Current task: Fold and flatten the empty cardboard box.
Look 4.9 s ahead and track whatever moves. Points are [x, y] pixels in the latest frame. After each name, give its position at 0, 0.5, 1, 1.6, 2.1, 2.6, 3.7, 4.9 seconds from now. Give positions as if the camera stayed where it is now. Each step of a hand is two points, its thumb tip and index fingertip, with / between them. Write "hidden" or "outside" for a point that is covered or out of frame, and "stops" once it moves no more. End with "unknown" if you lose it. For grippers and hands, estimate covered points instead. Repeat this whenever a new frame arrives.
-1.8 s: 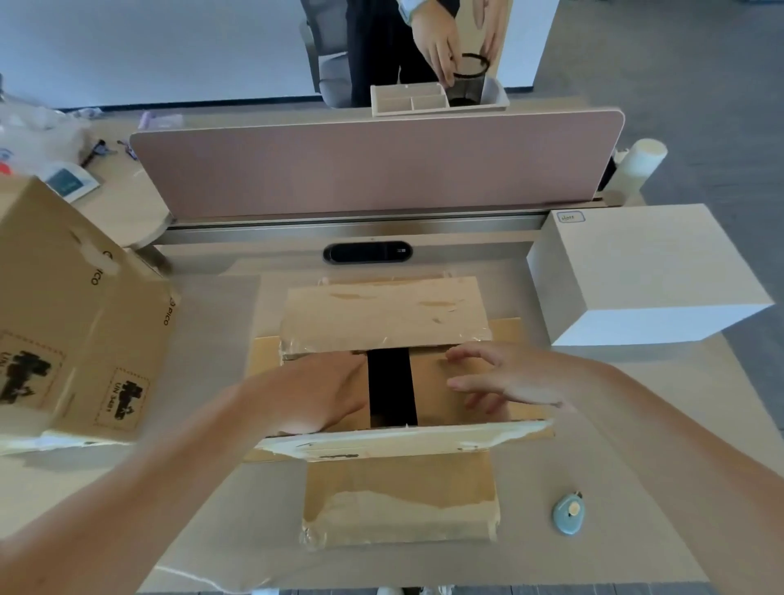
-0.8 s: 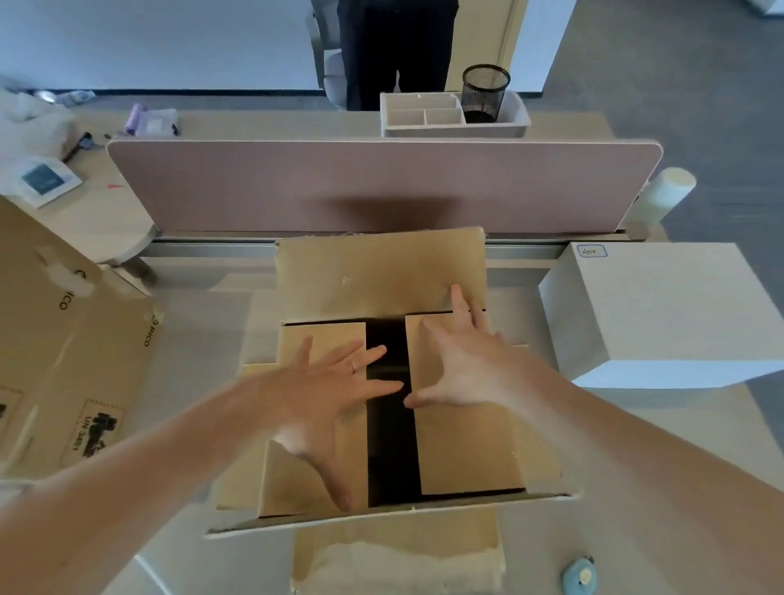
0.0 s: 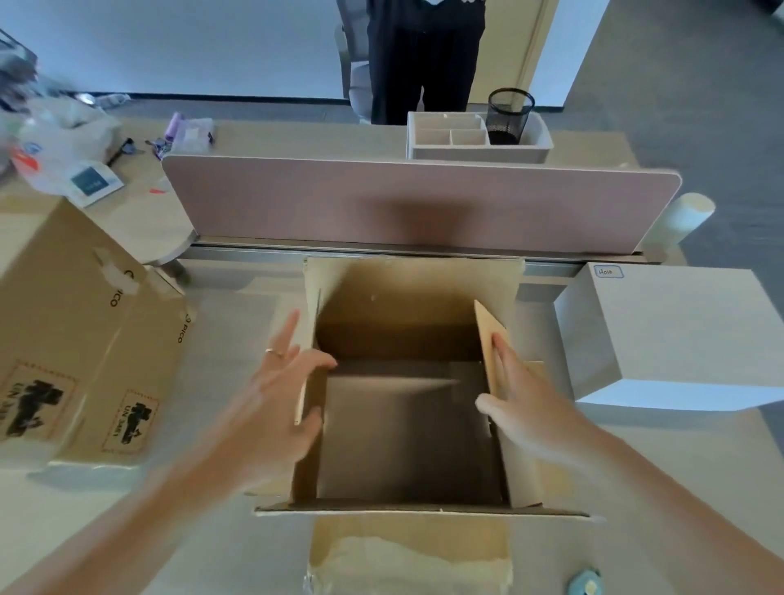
empty cardboard box with open flaps: [410, 411] [416, 407] [422, 362] [460, 343] [407, 383] [394, 426] [399, 422] [399, 435]
left hand: [322, 414]/[343, 372] [264, 391]/[242, 304] [215, 387]/[228, 347] [166, 406]/[220, 367] [227, 503]/[288, 460] [271, 522]/[314, 468] [369, 452]/[344, 393] [290, 408]/[268, 370]
right hand: [469, 391]/[492, 327] [555, 394]/[558, 406] [621, 349]/[611, 346] [606, 346]/[615, 318] [516, 447]/[503, 417] [489, 537]/[472, 545] [423, 469]/[449, 407] [498, 403]/[529, 408]

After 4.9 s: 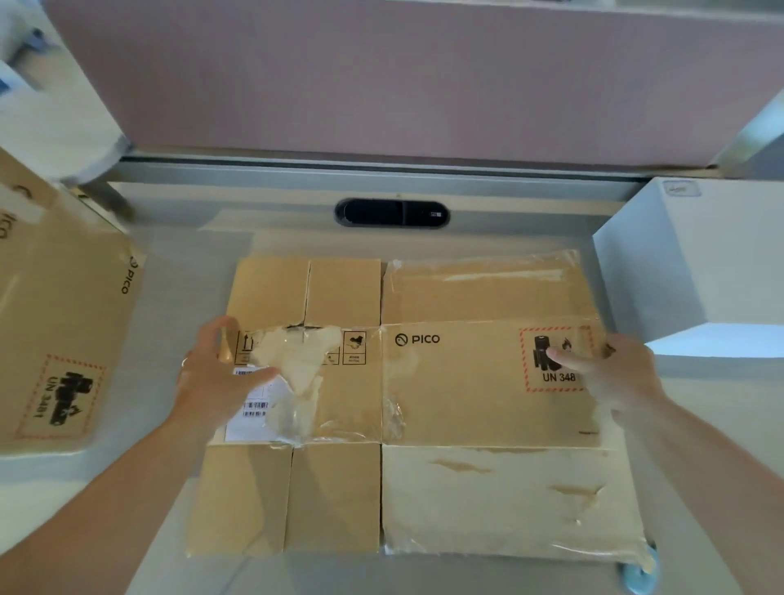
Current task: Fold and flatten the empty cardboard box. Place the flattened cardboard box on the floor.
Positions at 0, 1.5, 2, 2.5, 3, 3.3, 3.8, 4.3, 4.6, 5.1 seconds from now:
empty cardboard box with open flaps: [416, 399] [486, 242] hidden hidden hidden hidden hidden hidden hidden hidden
left hand: [276, 370]/[243, 324] outside unknown
right hand: [539, 356]/[575, 361] outside outside/[642, 261] unknown

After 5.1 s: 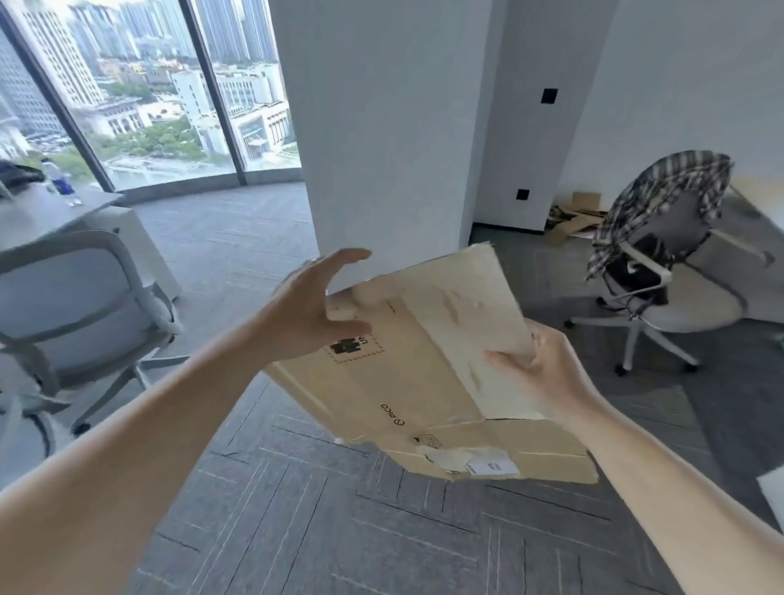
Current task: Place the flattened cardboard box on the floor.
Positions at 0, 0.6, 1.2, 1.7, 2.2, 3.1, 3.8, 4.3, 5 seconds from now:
empty cardboard box with open flaps: [429, 374] [380, 246] [362, 289] [366, 364] [372, 405] [378, 398] stops
left hand: [372, 328]/[369, 258] [368, 243]/[363, 244] [337, 295]/[341, 286] [335, 370]/[337, 368] [338, 391]/[337, 390] [357, 421]/[354, 392] [364, 423]/[369, 392] [363, 410]/[365, 389] [376, 274]/[376, 253]
right hand: [485, 357]/[483, 333] [419, 270]/[429, 260] [412, 313]/[413, 311] [396, 366]/[396, 366] [394, 406]/[400, 391] [394, 439]/[403, 407] [385, 438]/[396, 403] [382, 424]/[391, 396] [392, 292]/[417, 272]

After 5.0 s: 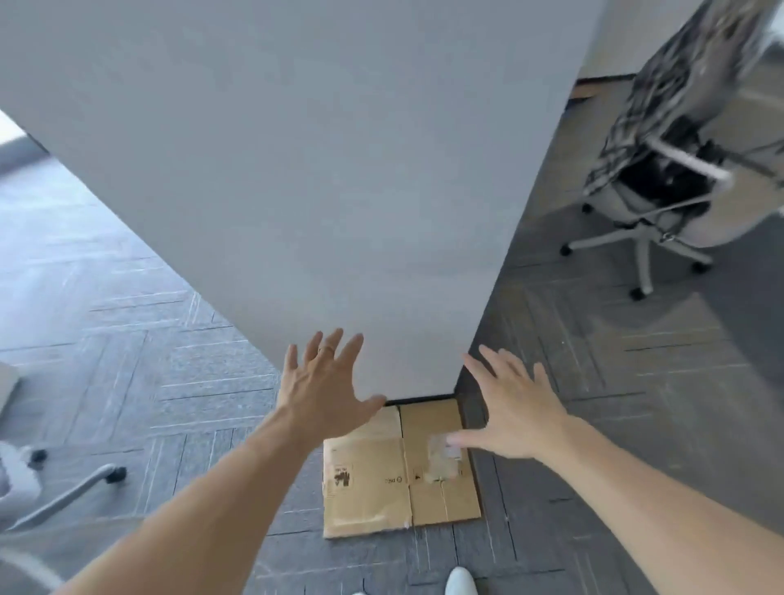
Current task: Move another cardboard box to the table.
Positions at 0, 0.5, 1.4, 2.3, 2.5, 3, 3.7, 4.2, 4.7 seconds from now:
left hand: [386, 393]/[359, 328] [598, 430]/[563, 290] unknown
right hand: [442, 436]/[463, 348] [719, 562]/outside unknown

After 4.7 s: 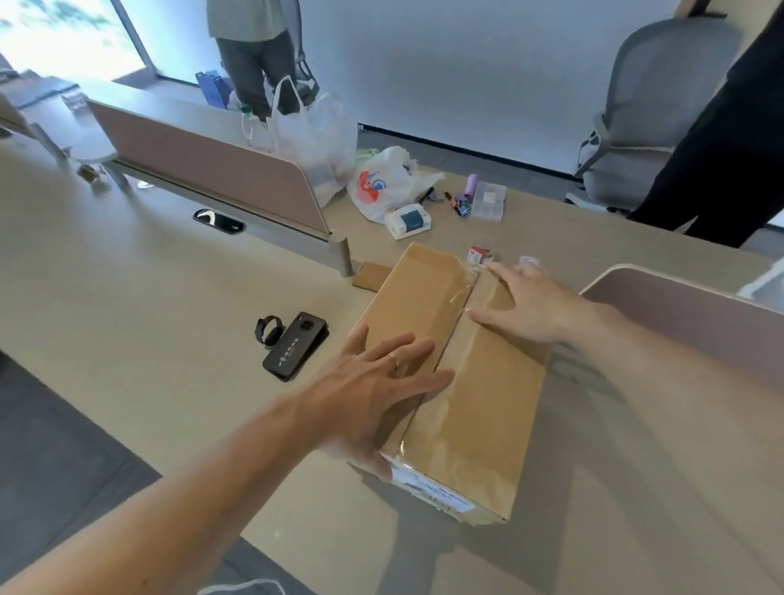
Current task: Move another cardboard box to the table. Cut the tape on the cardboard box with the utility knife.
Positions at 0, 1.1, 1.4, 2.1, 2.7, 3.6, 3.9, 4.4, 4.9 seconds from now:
taped cardboard box: [447, 380] [474, 385] [592, 432] outside outside outside stops
left hand: [397, 476]/[454, 365] [430, 392]/[412, 307] [541, 431]/[532, 331] outside outside outside outside outside outside
right hand: [467, 310]/[490, 264] [529, 416]/[579, 331] [675, 493]/[754, 400] outside outside outside outside outside outside

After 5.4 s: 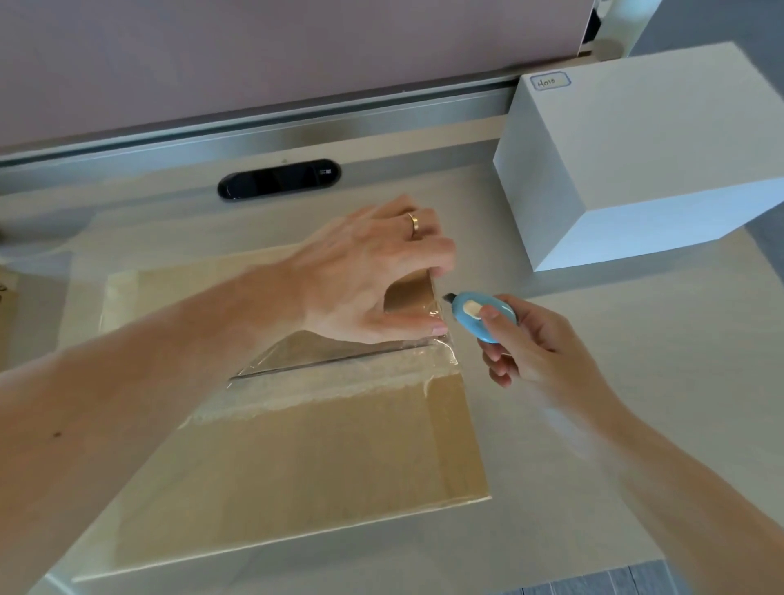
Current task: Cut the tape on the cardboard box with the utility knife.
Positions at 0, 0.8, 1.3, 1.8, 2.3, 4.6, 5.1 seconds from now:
small blue utility knife: [483, 315] [483, 312] [472, 316] [475, 333] [484, 352] [502, 377] [496, 367]
left hand: [450, 324]/[432, 278] [466, 250]/[448, 275] [468, 249]/[443, 272] [471, 248]/[443, 273] [470, 250]/[446, 272] [488, 497]/[496, 456] unknown
right hand: [478, 310]/[470, 336] [480, 305]/[475, 332] [467, 310]/[481, 346] [470, 330]/[485, 356] [479, 348]/[496, 376] [492, 379]/[482, 361] [484, 355]/[484, 348]

